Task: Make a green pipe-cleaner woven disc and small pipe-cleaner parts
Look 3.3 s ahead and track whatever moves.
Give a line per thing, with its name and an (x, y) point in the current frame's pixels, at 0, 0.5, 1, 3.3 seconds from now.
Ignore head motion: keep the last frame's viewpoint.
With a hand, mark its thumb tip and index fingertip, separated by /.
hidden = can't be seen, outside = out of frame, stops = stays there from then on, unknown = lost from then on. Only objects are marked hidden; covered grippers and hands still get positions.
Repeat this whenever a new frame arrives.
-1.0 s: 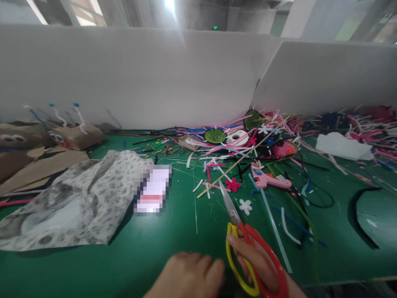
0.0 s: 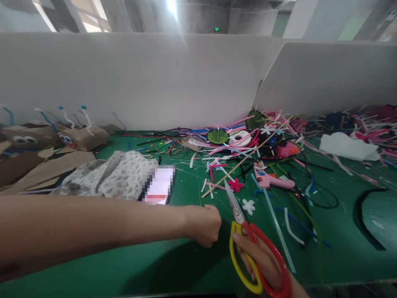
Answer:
red and yellow scissors: (244, 227) (246, 226) (246, 227) (241, 254)
left hand: (203, 231)/(197, 233) (208, 138)/(205, 140) (184, 131)/(180, 133) (221, 219)/(215, 226)
right hand: (231, 230)/(239, 253) (234, 229)/(240, 253) (233, 227)/(239, 252) (235, 259)/(234, 289)

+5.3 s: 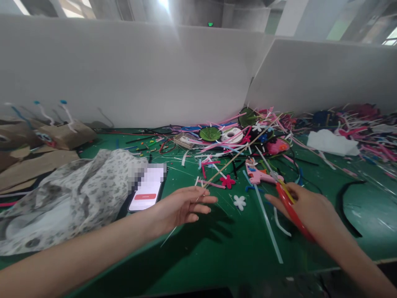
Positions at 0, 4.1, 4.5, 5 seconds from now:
red and yellow scissors: (282, 190) (224, 220) (223, 221) (218, 221)
thin green floral wire: (181, 221) (200, 194) stops
left hand: (207, 189)/(207, 194) (196, 194)/(194, 201) stops
right hand: (270, 195)/(281, 193) (220, 227)/(223, 246) (219, 223)/(219, 252) (217, 224)/(221, 255)

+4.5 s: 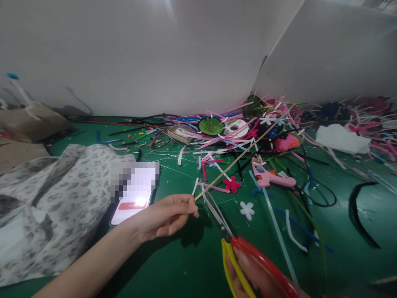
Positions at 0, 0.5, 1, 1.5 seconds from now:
right hand: (228, 248)/(228, 282) (230, 257)/(231, 292) (221, 257)/(239, 293) (218, 256)/outside

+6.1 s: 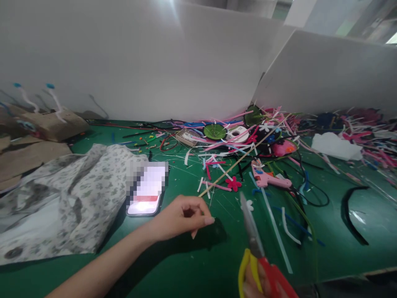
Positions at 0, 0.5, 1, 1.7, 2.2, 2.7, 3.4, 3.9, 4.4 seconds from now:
red and yellow scissors: hidden (315, 232) (324, 208) (323, 216) stops
pink hot glue gun: (271, 180) (271, 180) (271, 180) (270, 180) (294, 170) (285, 169) (302, 164) (350, 170) (308, 180)
long green pipe cleaner: (308, 219) (308, 219) (308, 219) (308, 219) (307, 219) (311, 216) (314, 212) (311, 208) (274, 189)
left hand: (214, 220)/(206, 224) outside (216, 206)/(215, 203) (211, 196)/(212, 194) (204, 190)/(204, 192) (242, 184)/(244, 189) (236, 182)/(239, 184) (233, 184)/(235, 186) (210, 194)/(210, 199)

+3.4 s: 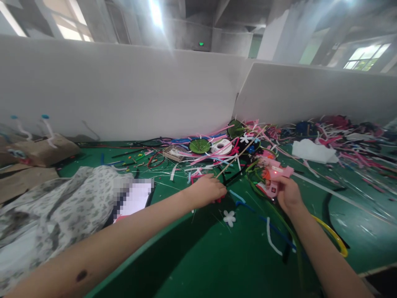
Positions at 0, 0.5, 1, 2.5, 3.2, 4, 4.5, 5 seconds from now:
pink hot glue gun: (274, 171) (309, 174) (272, 187) (229, 206) (227, 209) (227, 209) (230, 204) (237, 194)
long green pipe cleaner: (285, 217) (281, 215) (240, 199) (199, 210) stops
left hand: (218, 193)/(221, 195) (216, 196)/(217, 199) (188, 208)/(190, 213) (181, 222)/(187, 224) (181, 225)/(187, 226) stops
right hand: (271, 178)/(269, 176) (301, 176)/(297, 171) (264, 201)/(260, 192) (231, 217)/(227, 217) (230, 219)/(227, 221) (230, 219)/(226, 222) (231, 215)/(226, 216) (228, 205)/(240, 204)

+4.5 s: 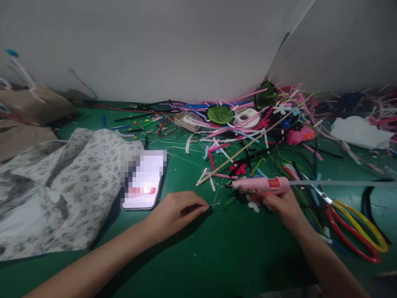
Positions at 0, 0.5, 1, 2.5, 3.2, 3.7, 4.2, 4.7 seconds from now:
pink hot glue gun: (262, 187) (275, 178) (273, 181) (268, 185) stops
right hand: (263, 200)/(255, 199) (260, 189)/(273, 188) (260, 191)/(271, 193) (238, 218)/(237, 218) (234, 219)/(228, 218) (227, 213)/(223, 213) (228, 211)/(223, 211) (228, 210)/(224, 210)

